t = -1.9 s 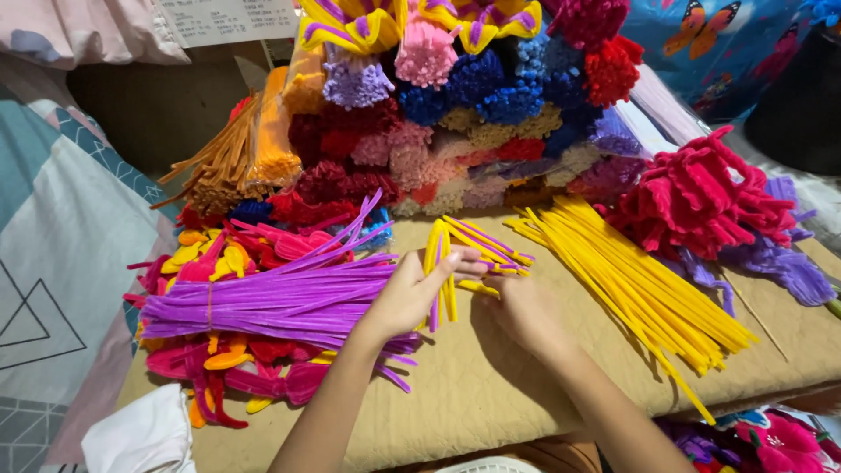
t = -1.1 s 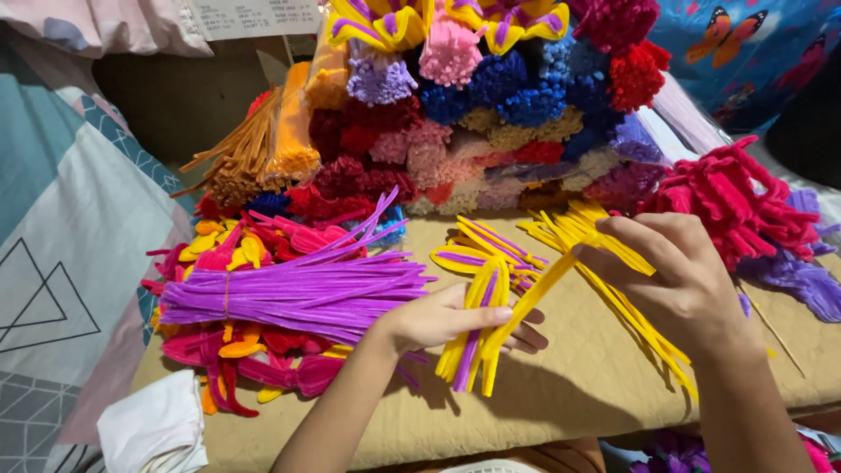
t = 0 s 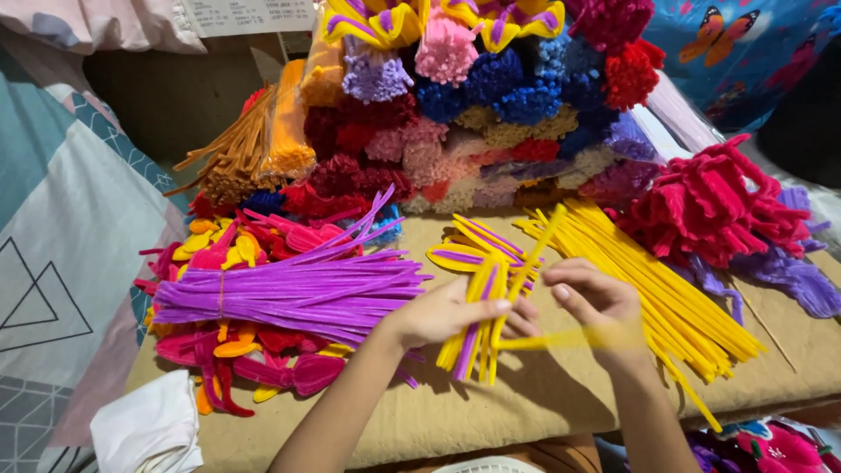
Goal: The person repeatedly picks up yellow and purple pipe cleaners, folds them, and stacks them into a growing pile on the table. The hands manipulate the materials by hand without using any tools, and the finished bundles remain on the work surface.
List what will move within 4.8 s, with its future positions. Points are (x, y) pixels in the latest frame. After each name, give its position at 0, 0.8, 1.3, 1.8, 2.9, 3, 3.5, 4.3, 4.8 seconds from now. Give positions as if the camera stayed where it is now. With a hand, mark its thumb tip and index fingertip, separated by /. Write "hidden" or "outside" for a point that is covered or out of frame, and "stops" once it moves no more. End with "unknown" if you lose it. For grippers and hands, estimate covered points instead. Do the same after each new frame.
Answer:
yellow and purple pipe cleaner bundle: (480, 313) (475, 313) (474, 313) (479, 308) (498, 327) (499, 327) (501, 333) (540, 322) (528, 298)
yellow pipe cleaner: (506, 339) (576, 427) (570, 420) (582, 421) (516, 413) (523, 413) (520, 413) (528, 386) (568, 311)
left hand: (518, 305)/(537, 302) (501, 298)/(520, 301) (498, 293)/(517, 290) (498, 292)/(519, 292) (540, 326)/(541, 346) (534, 324)/(547, 340) (526, 329)/(555, 337) (533, 333)/(529, 345) (509, 299)/(511, 315)
right hand: (554, 287)/(544, 279) (520, 345)/(525, 357) (514, 342)/(521, 353) (518, 350)/(524, 358) (528, 309)/(527, 304) (529, 309)/(529, 306) (532, 316)/(529, 317) (588, 279)/(585, 273) (563, 342)/(591, 273)

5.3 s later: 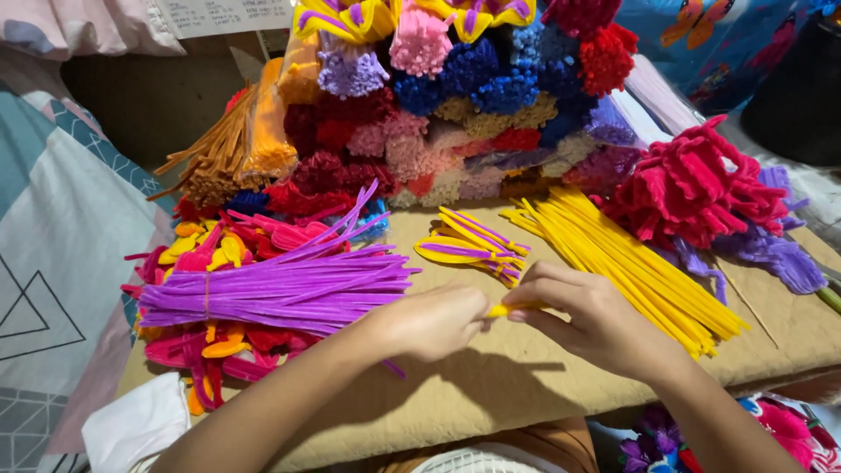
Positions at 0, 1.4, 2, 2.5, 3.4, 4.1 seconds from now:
yellow and purple pipe cleaner bundle: (494, 311) (457, 330) (453, 351) (459, 358) (478, 336) (485, 304)
yellow pipe cleaner: (519, 307) (542, 286) (548, 366) (549, 374) (552, 329) (487, 237)
left hand: (478, 325)/(472, 340) (483, 323)/(472, 320) (477, 325)/(472, 331) (483, 346)/(472, 350) (508, 329)/(490, 330) (504, 291)/(507, 286)
right hand: (511, 307)/(499, 300) (528, 301)/(519, 296) (505, 346)/(494, 337) (513, 354)/(494, 340) (515, 321)/(511, 317) (522, 286)/(514, 289)

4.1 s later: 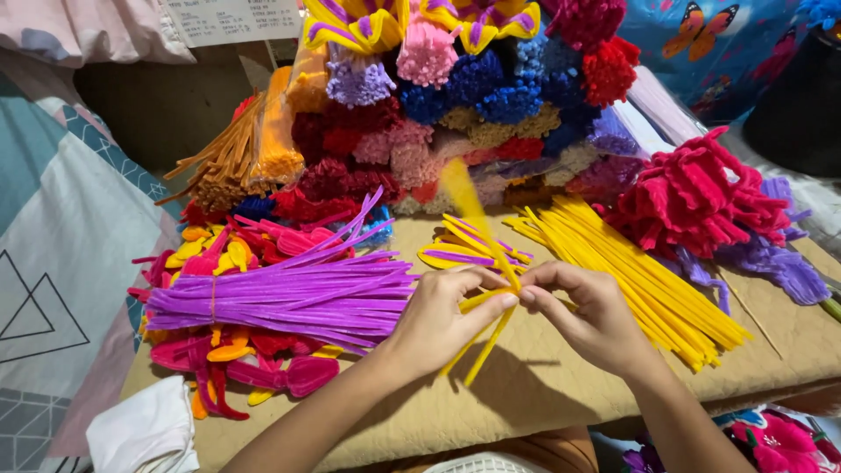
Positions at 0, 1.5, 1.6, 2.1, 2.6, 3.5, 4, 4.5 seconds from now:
yellow and purple pipe cleaner bundle: (489, 309) (481, 289) (480, 289) (491, 302) (499, 293) (513, 302) (518, 312) (513, 306)
yellow pipe cleaner: (491, 243) (510, 240) (508, 237) (495, 252) (493, 247) (483, 282) (478, 286) (465, 287)
left hand: (508, 296)/(511, 291) (476, 243)/(488, 252) (470, 243)/(472, 263) (496, 295)/(519, 262) (508, 276)/(530, 272) (531, 306)/(555, 307) (503, 326)/(539, 319) (495, 322)/(517, 316)
right hand: (526, 291)/(518, 294) (511, 304)/(499, 282) (505, 300)/(492, 285) (506, 302)/(492, 293) (515, 299)/(498, 288) (540, 329)/(537, 307) (535, 325)/(526, 308) (523, 309)/(520, 302)

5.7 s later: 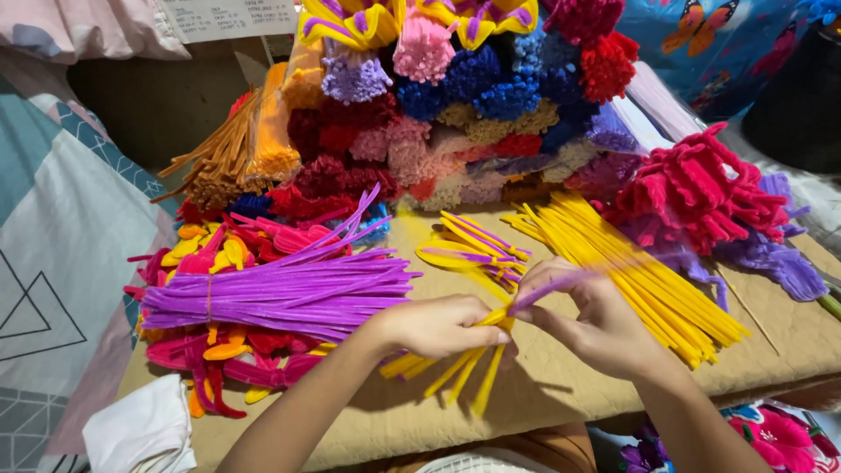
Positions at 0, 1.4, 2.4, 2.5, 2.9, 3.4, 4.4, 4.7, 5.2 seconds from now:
yellow and purple pipe cleaner bundle: (502, 319) (510, 315) (540, 275) (543, 278) (521, 295) (513, 299) (517, 288) (538, 329) (528, 332)
yellow pipe cleaner: hidden (456, 287) (487, 229) (488, 232) hidden hidden hidden hidden hidden
left hand: (505, 339)/(469, 347) (509, 320)/(511, 344) (504, 374)/(507, 357) (475, 340)/(439, 295) (505, 292)/(485, 278) (535, 330)/(557, 344) (527, 350)/(555, 366) (530, 404)/(558, 428) (550, 364)/(579, 378)
right hand: (516, 316)/(513, 309) (503, 312)/(516, 318) (542, 271)/(555, 282) (539, 275)/(554, 286) (515, 300)/(513, 296) (515, 291)/(520, 301) (540, 295)/(512, 259) (567, 330)/(531, 314) (547, 332)/(515, 324)

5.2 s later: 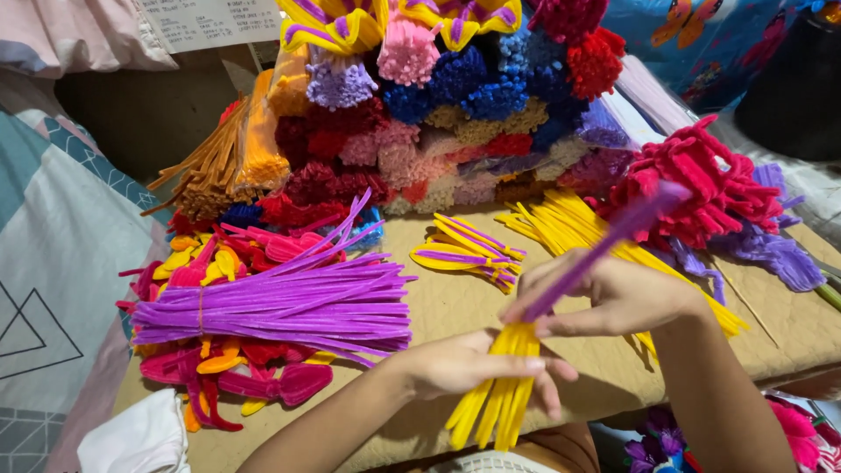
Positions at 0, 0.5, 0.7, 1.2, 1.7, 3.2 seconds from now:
yellow and purple pipe cleaner bundle: (518, 335) (512, 303) (514, 311) (496, 305) (493, 300) (366, 288)
left hand: (541, 366)/(572, 379) (514, 333)/(524, 352) (485, 331)/(476, 363) (523, 340)/(556, 334) (516, 336)/(539, 364) (436, 273)/(454, 228)
right hand: (535, 335)/(504, 328) (506, 301)/(523, 313) (501, 318)/(516, 322) (493, 301)/(491, 308) (490, 290)/(493, 299) (468, 276)/(451, 275)

